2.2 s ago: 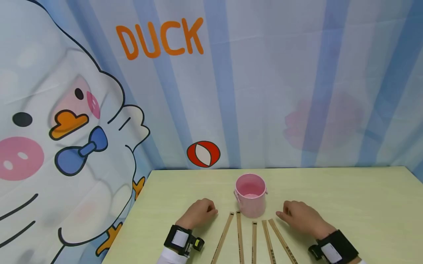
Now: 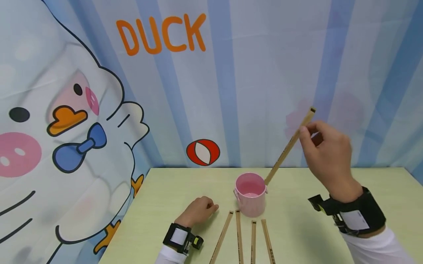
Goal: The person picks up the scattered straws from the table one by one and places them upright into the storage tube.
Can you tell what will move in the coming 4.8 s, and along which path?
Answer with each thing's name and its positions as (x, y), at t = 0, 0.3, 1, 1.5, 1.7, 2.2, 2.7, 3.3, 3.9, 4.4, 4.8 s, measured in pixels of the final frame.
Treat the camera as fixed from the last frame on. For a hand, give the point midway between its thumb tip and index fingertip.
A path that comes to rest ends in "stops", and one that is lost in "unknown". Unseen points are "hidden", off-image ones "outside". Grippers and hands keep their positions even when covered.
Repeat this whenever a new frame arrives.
brown paper-wrapped straw: (290, 147) (271, 149) (259, 171) (260, 172) stops
brown paper-wrapped straw: (221, 239) (221, 239) (221, 239) (221, 239) (221, 239) (221, 239) (221, 239) (221, 239) (220, 238) (214, 237) (212, 233)
left hand: (215, 205) (215, 205) (215, 205) (215, 205) (214, 204) (214, 204) (214, 204) (219, 207) (224, 217) (220, 213) (217, 204)
right hand: (293, 132) (275, 137) (259, 158) (259, 161) (263, 162) (281, 181) (284, 202) stops

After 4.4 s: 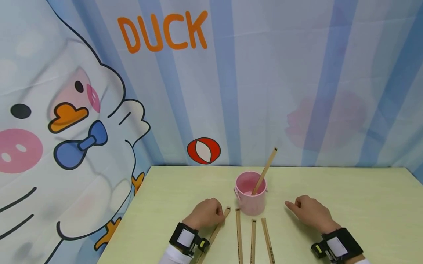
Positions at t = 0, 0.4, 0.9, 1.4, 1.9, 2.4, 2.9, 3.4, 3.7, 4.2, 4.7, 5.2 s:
brown paper-wrapped straw: (214, 235) (212, 232) (212, 213) (210, 164) (222, 155) (233, 172) (236, 177) (235, 173) (240, 172) stops
left hand: (220, 212) (218, 203) (212, 181) (197, 146) (209, 142) (225, 157) (229, 164) (230, 165) (228, 169) (225, 195) (223, 202) (223, 202)
right hand: (286, 203) (285, 203) (286, 203) (286, 203) (286, 203) (286, 203) (286, 203) (286, 203) (286, 203) (286, 203) (285, 203) (277, 205)

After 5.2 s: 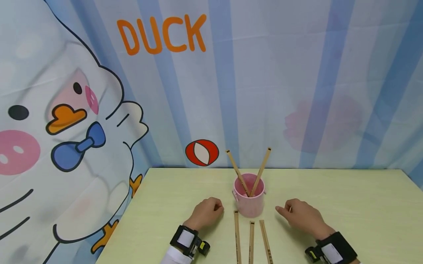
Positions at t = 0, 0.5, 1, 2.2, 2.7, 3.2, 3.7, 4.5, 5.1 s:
brown paper-wrapped straw: (266, 244) (267, 244) (267, 245) (269, 248) (267, 240) (271, 190) (274, 154) (263, 172) (259, 175)
right hand: (275, 207) (265, 224) (263, 230) (263, 232) (258, 219) (272, 164) (280, 141) (264, 162) (260, 169)

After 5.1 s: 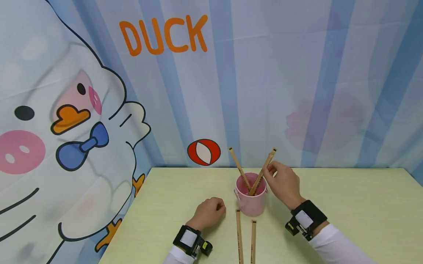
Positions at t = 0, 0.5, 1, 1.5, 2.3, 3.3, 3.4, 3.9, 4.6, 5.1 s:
brown paper-wrapped straw: (240, 238) (240, 238) (240, 238) (240, 238) (240, 238) (230, 238) (229, 238) (222, 230) (211, 192) (216, 157)
left hand: (223, 204) (223, 204) (223, 204) (223, 204) (230, 212) (227, 217) (226, 215) (217, 203) (201, 169) (203, 143)
right hand: (261, 168) (271, 173) (277, 204) (284, 211) stops

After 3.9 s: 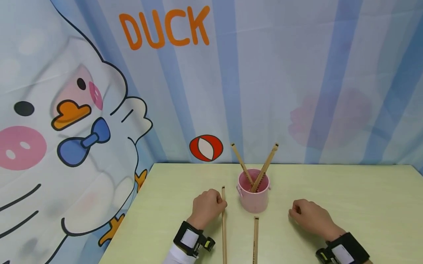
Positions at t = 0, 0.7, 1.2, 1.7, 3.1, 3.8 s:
brown paper-wrapped straw: (224, 227) (213, 188) (218, 153) (233, 163) (239, 171) (239, 171)
left hand: (219, 200) (203, 165) (205, 139) (224, 150) (228, 188) (226, 203)

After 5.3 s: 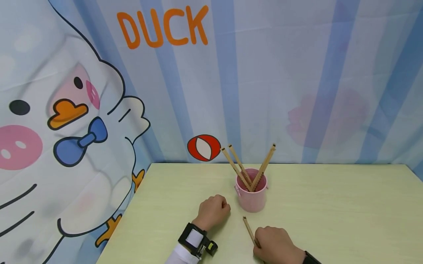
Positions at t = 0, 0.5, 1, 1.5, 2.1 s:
brown paper-wrapped straw: (255, 243) (252, 237) (263, 217) (269, 159) (266, 159)
right hand: (256, 240) (251, 231) (256, 196) (266, 156) (264, 155)

